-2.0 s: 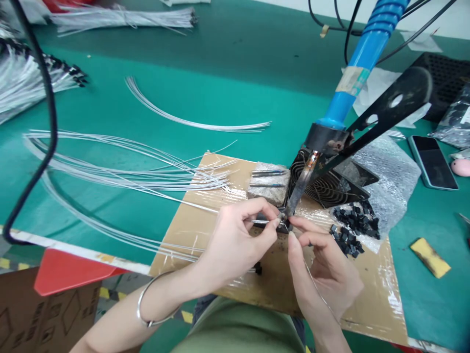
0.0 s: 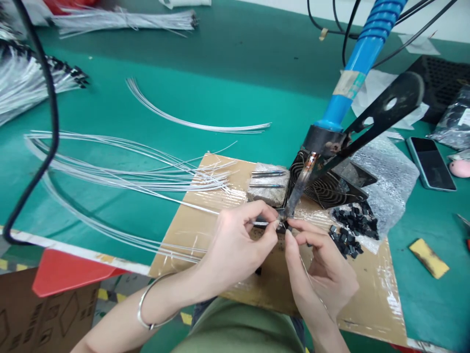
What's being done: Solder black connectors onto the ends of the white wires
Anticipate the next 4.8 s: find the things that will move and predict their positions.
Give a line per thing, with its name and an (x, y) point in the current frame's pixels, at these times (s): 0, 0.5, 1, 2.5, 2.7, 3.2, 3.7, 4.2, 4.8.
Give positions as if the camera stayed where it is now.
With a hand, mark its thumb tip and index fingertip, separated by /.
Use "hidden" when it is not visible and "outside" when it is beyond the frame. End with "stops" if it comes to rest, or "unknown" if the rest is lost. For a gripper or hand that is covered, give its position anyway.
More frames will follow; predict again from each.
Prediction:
white wire pair with black connector: (152, 193) (152, 193) (152, 193) (148, 196) (147, 200) (129, 228) stops
thin solder wire: (312, 285) (313, 285) (313, 286) (334, 271) (348, 257) (343, 261) (339, 266) stops
left hand: (274, 222)/(278, 228) (272, 221)/(277, 228) (272, 224)/(278, 231) (268, 231)/(263, 239) (260, 233)/(258, 241) (230, 227)/(234, 228) (206, 189)/(207, 192) (200, 186)/(203, 190) (203, 189)/(206, 192)
right hand: (288, 240)/(290, 244) (289, 239)/(289, 243) (289, 238)/(290, 243) (368, 256)/(337, 265) (379, 256)/(334, 248) (364, 252)/(327, 249) (344, 250)/(319, 251) (341, 248)/(316, 253) (336, 248)/(316, 254)

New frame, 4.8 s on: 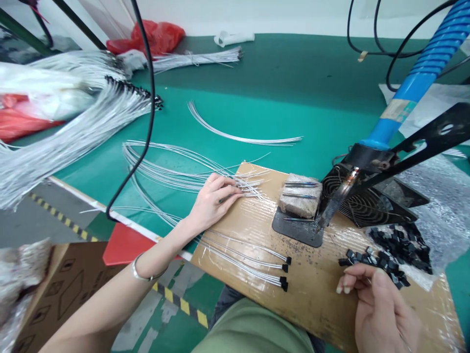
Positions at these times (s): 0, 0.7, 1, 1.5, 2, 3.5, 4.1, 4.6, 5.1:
thin solder wire: (376, 290) (381, 303) (381, 303) (381, 305) (383, 306) (435, 342) (384, 324) (400, 331) (390, 330)
white wire pair: hidden hidden hidden hidden (179, 183) (197, 200) (192, 201) (191, 213) (190, 214)
small black connector: hidden hidden hidden hidden hidden hidden (354, 265) (354, 271) (344, 268)
left hand: (240, 192)/(241, 195) (238, 195)/(239, 197) (237, 193)/(236, 195) (237, 195)/(238, 197) (234, 193)/(236, 195) (267, 233)/(260, 241) (278, 240)/(273, 246) (282, 241)/(274, 247) (282, 240)/(276, 245)
right hand: (374, 271)/(348, 274) (369, 271)/(349, 276) (368, 270)/(349, 274) (369, 271)/(348, 275) (368, 269)/(347, 274) (437, 306)/(398, 299) (353, 272)/(353, 272) (355, 275)/(356, 272) (347, 274)/(345, 267)

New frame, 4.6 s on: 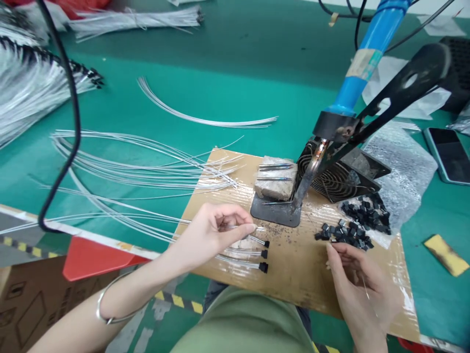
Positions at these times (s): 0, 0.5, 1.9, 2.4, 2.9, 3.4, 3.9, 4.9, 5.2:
thin solder wire: (365, 287) (357, 289) (325, 272) (325, 275) (325, 276) (325, 276) (331, 279) (319, 270) (323, 268)
white wire pair: (143, 211) (142, 212) (157, 207) (168, 206) (169, 205) (170, 205) (169, 204) (176, 199) (176, 197)
small black connector: (329, 243) (320, 243) (286, 242) (283, 240) (283, 240) (284, 242) (287, 238) (289, 222) (290, 217)
left hand: (258, 227)/(251, 234) (258, 226)/(253, 232) (272, 224)/(263, 234) (281, 238)/(274, 246) (282, 238)/(274, 246) (282, 239)/(274, 246) (282, 234)/(274, 241) (283, 220)/(280, 226) (283, 216)/(280, 222)
right hand: (330, 247)/(330, 244) (322, 247)/(321, 241) (290, 238)/(286, 241) (288, 238)/(283, 238) (287, 239)/(282, 239) (289, 239)/(283, 239) (314, 238)/(292, 225) (302, 240)/(303, 250) (303, 234)/(304, 246)

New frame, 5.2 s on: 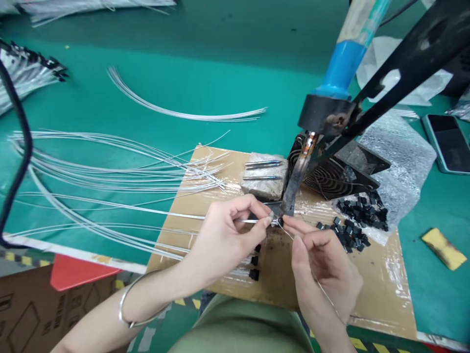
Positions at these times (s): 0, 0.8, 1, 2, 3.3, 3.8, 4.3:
white wire pair: (140, 209) (140, 205) (139, 204) (134, 204) (131, 204) stops

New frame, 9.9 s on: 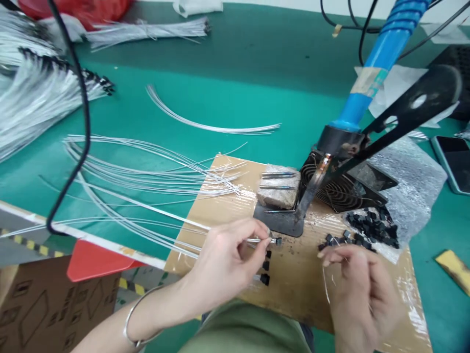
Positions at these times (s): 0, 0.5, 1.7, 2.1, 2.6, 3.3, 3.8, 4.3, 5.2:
thin solder wire: (327, 282) (372, 278) (358, 274) (356, 272) (355, 272) (363, 281) (378, 315) (380, 320) (342, 301)
white wire pair: (158, 211) (150, 219) stops
small black connector: (278, 241) (266, 247) (266, 247) (266, 247) (266, 247) (266, 247) (266, 247) (266, 247) hidden
white wire pair: hidden hidden hidden (135, 181) (137, 183) (145, 195) (170, 191) (172, 206) (173, 211)
small black connector: hidden hidden hidden hidden hidden hidden (329, 248) (332, 258) (297, 261)
left hand: (263, 242)/(268, 248) (235, 227)/(237, 227) (208, 198)/(206, 198) (223, 194)/(225, 195) (212, 197)/(217, 199) (237, 215)/(248, 216) (262, 239)/(257, 253) (268, 240)/(265, 250) (277, 243)/(274, 251)
right hand: (353, 253)/(340, 252) (392, 269)/(354, 255) (366, 265)/(343, 258) (358, 261)/(340, 257) (356, 259)/(340, 257) (389, 277)/(347, 263) (338, 254)/(335, 249) (336, 265)/(335, 260) (302, 260)/(297, 259)

